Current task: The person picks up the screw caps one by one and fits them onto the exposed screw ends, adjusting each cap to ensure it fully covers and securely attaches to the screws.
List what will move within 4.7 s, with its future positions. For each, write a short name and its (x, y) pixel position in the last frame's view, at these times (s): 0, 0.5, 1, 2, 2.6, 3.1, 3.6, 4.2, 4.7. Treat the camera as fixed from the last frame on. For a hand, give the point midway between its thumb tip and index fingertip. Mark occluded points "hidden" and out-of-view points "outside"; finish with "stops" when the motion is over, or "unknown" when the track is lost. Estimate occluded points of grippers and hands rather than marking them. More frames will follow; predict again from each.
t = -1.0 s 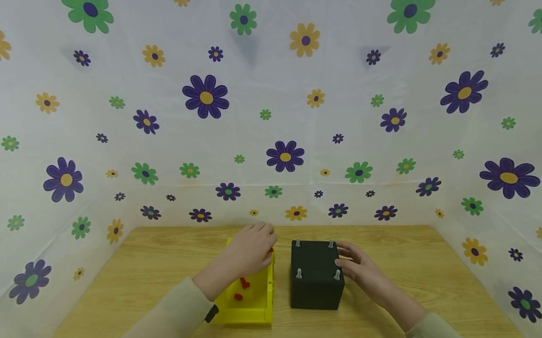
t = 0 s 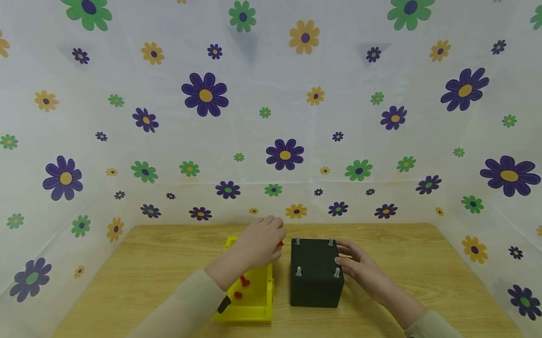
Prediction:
small red screw cap: (280, 244) (284, 243) (288, 241) (293, 239) (295, 238) stops
left hand: (272, 237) (276, 235) (279, 235) (285, 231) (288, 230) (290, 231) (290, 232) (287, 234) (287, 236)

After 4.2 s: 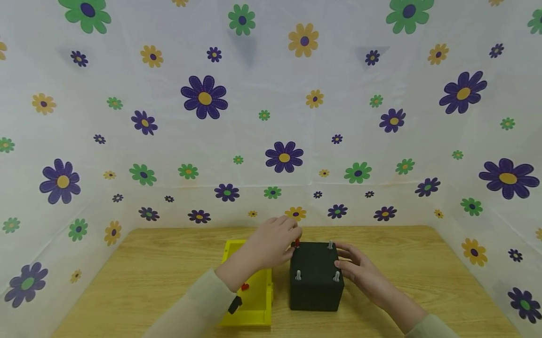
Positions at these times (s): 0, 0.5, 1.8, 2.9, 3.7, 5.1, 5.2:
left hand: (287, 237) (286, 239) (277, 241) (263, 246) (258, 250) (248, 263) (248, 263)

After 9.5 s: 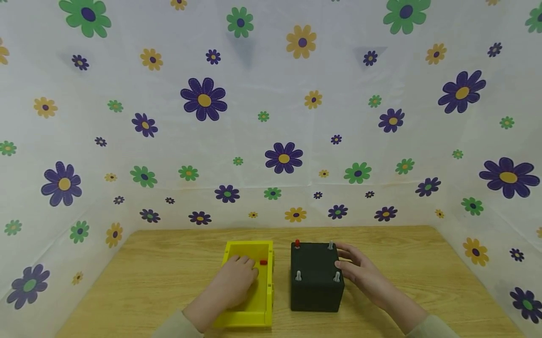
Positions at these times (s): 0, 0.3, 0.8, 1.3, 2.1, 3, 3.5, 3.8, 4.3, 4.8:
left hand: (247, 272) (247, 272) (248, 269) (247, 267) (250, 262) (256, 261) (258, 260) (260, 259) (262, 259) (266, 260)

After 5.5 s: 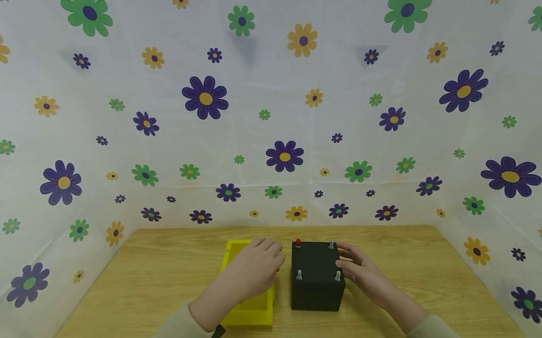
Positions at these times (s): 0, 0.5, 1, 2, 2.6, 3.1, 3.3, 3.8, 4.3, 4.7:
small red screw cap: hidden (281, 265) (284, 264) (292, 265) (298, 265) (303, 264) (304, 265) stops
left hand: (270, 259) (273, 255) (276, 253) (284, 255) (289, 255) (294, 256) (295, 256) (296, 258) stops

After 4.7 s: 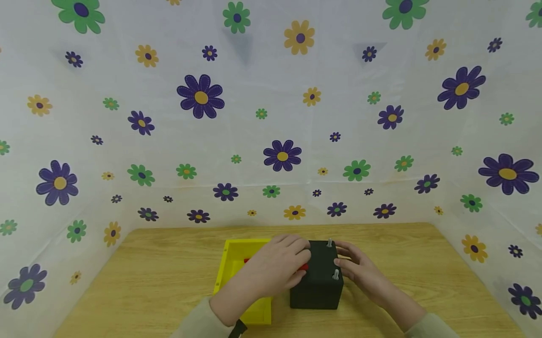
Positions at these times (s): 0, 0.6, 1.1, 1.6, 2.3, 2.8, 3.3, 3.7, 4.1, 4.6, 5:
left hand: (296, 260) (294, 260) (291, 262) (291, 265) (290, 266) (290, 269) (290, 269) (286, 266) (282, 263) (274, 260) (268, 260)

